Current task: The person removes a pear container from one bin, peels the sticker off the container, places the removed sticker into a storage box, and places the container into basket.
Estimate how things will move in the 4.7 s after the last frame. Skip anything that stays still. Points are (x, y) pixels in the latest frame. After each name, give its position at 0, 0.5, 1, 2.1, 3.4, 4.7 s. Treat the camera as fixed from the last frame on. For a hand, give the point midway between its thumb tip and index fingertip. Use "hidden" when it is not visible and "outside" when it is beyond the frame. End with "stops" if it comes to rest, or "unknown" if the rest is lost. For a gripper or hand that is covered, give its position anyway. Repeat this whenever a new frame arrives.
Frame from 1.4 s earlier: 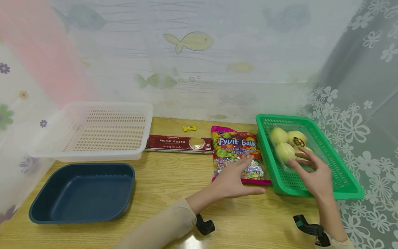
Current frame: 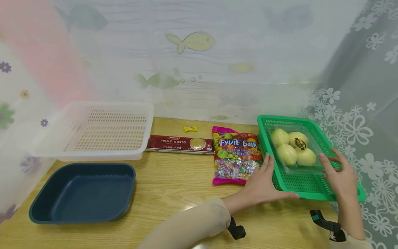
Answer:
black and gold sticker: (300, 144) (300, 144) (300, 144) (299, 143) (298, 144) (303, 136)
right hand: (325, 152) (329, 150) (322, 151) (319, 156) (317, 157) (324, 153)

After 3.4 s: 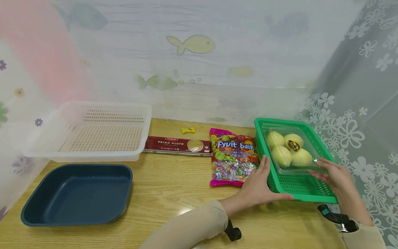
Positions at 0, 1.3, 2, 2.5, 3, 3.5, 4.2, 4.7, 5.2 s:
clear plastic container of pears: (293, 150) (295, 145) (296, 141) (296, 138) (292, 143) (288, 147) (288, 150) (286, 151) (284, 147)
black and gold sticker: (294, 146) (299, 139) (300, 134) (301, 130) (298, 133) (294, 138) (295, 140) (293, 140) (290, 134)
left hand: (278, 174) (278, 174) (278, 174) (272, 169) (254, 140) (248, 119) (258, 125) (257, 129) (253, 127)

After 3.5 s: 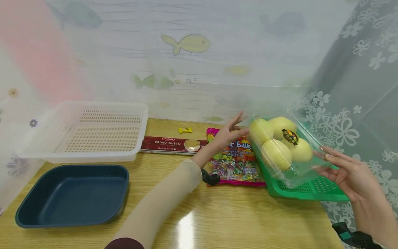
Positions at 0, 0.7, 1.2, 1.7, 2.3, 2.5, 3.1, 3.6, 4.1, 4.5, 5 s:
clear plastic container of pears: (284, 146) (284, 149) (282, 150) (280, 146) (276, 144) (274, 143) (272, 136) (271, 137) (270, 139) (267, 139) (257, 140)
black and gold sticker: (290, 136) (291, 138) (288, 139) (286, 132) (282, 131) (280, 131) (277, 124) (276, 126) (274, 127) (270, 126) (260, 129)
left hand: (245, 118) (254, 124) (253, 128) (250, 126) (247, 127) (245, 128) (242, 127) (240, 128) (239, 131) (236, 131) (228, 137)
right hand: (322, 150) (325, 152) (321, 150) (322, 145) (320, 146) (319, 144) (311, 141) (308, 146) (309, 144) (307, 143) (291, 148)

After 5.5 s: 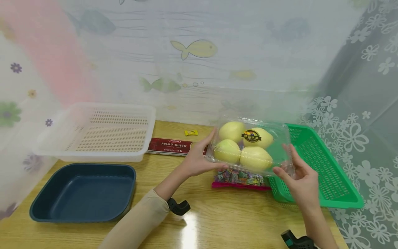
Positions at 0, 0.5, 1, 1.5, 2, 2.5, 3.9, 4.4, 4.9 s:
clear plastic container of pears: (249, 147) (238, 149) (227, 152) (213, 155) (203, 160) (196, 165) (192, 183) stops
black and gold sticker: (251, 136) (241, 140) (229, 142) (215, 146) (204, 151) (198, 156) (194, 175) stops
left hand: (220, 145) (210, 149) (199, 153) (186, 158) (175, 163) (170, 169) (169, 185) stops
right hand: (281, 155) (269, 158) (257, 159) (243, 163) (231, 166) (224, 171) (217, 190) stops

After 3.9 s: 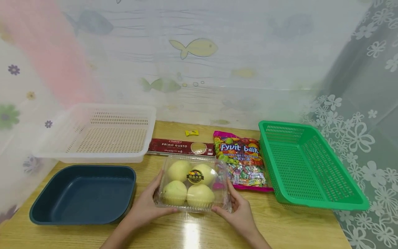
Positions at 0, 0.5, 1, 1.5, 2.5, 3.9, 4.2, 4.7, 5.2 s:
left hand: (169, 187) (169, 188) (169, 187) (170, 184) (174, 176) (173, 180) stops
right hand: (218, 192) (217, 192) (217, 191) (218, 190) (218, 174) (198, 178) stops

